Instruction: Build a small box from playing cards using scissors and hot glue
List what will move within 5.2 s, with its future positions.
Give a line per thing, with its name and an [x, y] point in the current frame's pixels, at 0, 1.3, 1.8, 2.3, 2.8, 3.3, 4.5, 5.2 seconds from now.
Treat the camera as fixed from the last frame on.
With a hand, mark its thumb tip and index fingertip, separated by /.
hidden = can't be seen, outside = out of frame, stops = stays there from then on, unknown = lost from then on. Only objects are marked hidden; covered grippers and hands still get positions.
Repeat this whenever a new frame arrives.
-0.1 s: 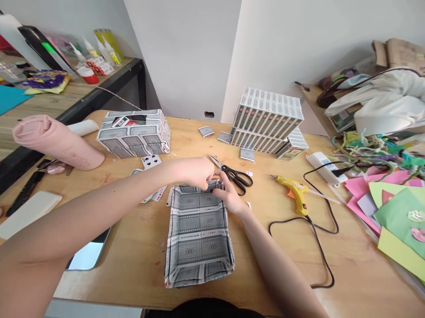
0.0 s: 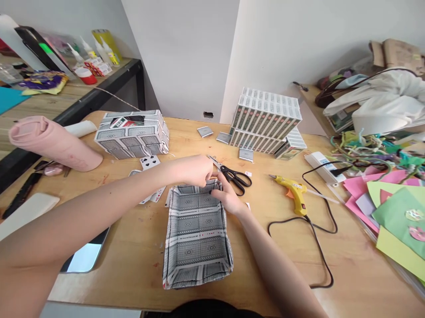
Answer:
open playing-card box: [197, 235] [198, 245] [196, 245] [196, 248] [195, 247] [195, 248] [196, 241] [196, 243]
left hand: [202, 182]/[200, 188] [199, 186]/[199, 194] [191, 187]/[193, 196] [201, 185]/[199, 192] [205, 186]/[201, 192] [206, 188]/[204, 194] [202, 190]/[206, 185] [201, 190]/[204, 190]
right hand: [214, 195]/[209, 180] [216, 202]/[204, 186] [216, 204]/[201, 182] [215, 206]/[201, 182] [217, 206]/[202, 181] [217, 207]/[202, 177] [220, 184]/[210, 188] [222, 192]/[206, 195]

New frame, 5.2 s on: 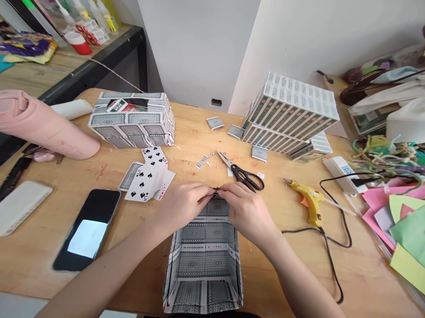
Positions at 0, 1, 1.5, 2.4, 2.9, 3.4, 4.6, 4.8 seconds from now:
open playing-card box: [204, 254] [222, 218] [223, 220] stops
left hand: [210, 194]/[213, 193] [208, 173]/[216, 168] [210, 172]/[219, 167] [212, 172]/[220, 170] [213, 170]/[220, 167] [213, 169]/[221, 165] [215, 170]/[220, 169] [215, 170]/[219, 170]
right hand: [234, 198]/[215, 199] [234, 180]/[225, 170] [232, 172]/[223, 168] [228, 168]/[223, 174] [232, 173]/[229, 182] [232, 174]/[229, 183] [228, 170]/[222, 171] [228, 168]/[225, 177]

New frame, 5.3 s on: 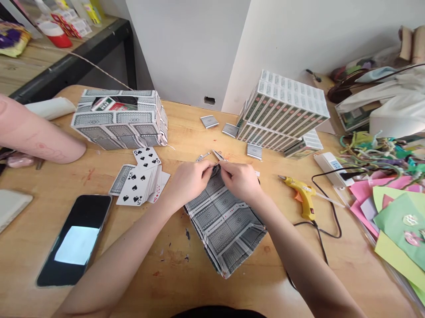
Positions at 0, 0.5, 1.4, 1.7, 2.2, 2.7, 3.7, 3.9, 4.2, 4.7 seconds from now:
right hand: [225, 169]/[222, 177] [225, 171]/[221, 171] [226, 169]/[219, 168] stops

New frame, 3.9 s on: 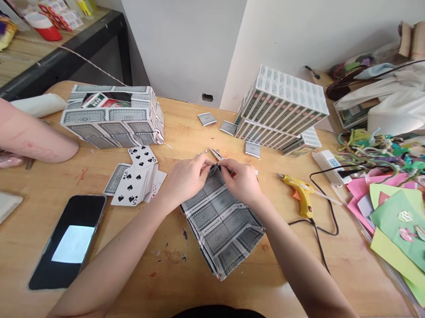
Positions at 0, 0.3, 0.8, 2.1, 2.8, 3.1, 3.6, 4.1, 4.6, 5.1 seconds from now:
open playing-card box: [220, 222] [221, 222] [221, 223] [219, 223] [219, 225] [220, 224] [218, 223] [218, 224] [219, 222] [218, 234]
yellow hot glue gun: [298, 188] [298, 188] [298, 188] [298, 188] [298, 188] [298, 188] [299, 188] [300, 186] [254, 154] [251, 152]
left hand: [208, 167]/[210, 166] [208, 168]/[210, 167] [209, 168]/[210, 168] [210, 168]/[214, 170] [209, 169]/[212, 169] [209, 169]/[213, 168] [207, 169]/[212, 170] [206, 168]/[211, 168] [205, 168]/[205, 171] [204, 174]/[202, 182]
right hand: [223, 169]/[216, 167] [223, 168]/[219, 166] [222, 167]/[217, 166] [225, 171]/[217, 168] [224, 171]/[215, 167] [231, 173]/[217, 166] [292, 188]/[306, 192] [294, 189]/[298, 192] [257, 166]/[264, 157] [253, 164]/[258, 159]

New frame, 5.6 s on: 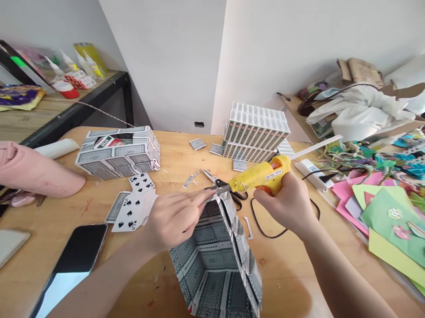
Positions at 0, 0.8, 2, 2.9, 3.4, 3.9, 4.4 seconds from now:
yellow hot glue gun: [264, 177] [272, 175] [278, 177] [266, 173] [265, 175] [265, 170] [250, 165]
left hand: [200, 205]/[197, 225] [210, 211]/[216, 221] [216, 211]/[214, 228] [212, 209]/[202, 230] [206, 206]/[196, 227] [208, 208]/[200, 228] [211, 212]/[207, 227]
right hand: [258, 188]/[263, 180] [269, 188]/[286, 187] [272, 187]/[272, 171] [264, 179]/[272, 181] [264, 179]/[278, 184] [263, 177]/[278, 181] [258, 173]/[268, 169]

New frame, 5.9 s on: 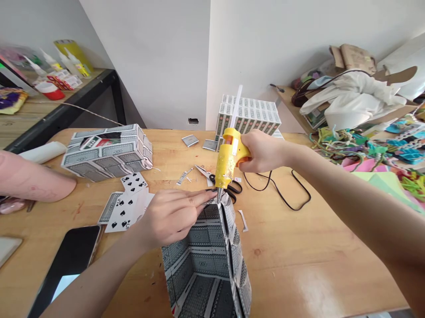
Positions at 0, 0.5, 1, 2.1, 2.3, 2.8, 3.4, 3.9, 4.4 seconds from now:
yellow hot glue gun: [229, 157] [226, 158] [239, 159] [255, 172] [256, 172] [256, 172] [258, 176] [260, 178] [262, 181]
left hand: [200, 207]/[193, 225] [199, 209]/[195, 224] [195, 206]/[185, 227] [197, 207]/[186, 228] [196, 206]/[188, 226] [195, 206]/[186, 228] [195, 207]/[187, 227] [196, 208]/[195, 222] [195, 208]/[190, 225]
right hand: [243, 163]/[250, 158] [240, 164]/[244, 157] [237, 166]/[245, 157] [260, 176]/[257, 168] [264, 177]/[256, 169] [260, 178]/[257, 172] [261, 182]/[255, 179] [263, 183]/[255, 177] [264, 196]/[258, 189]

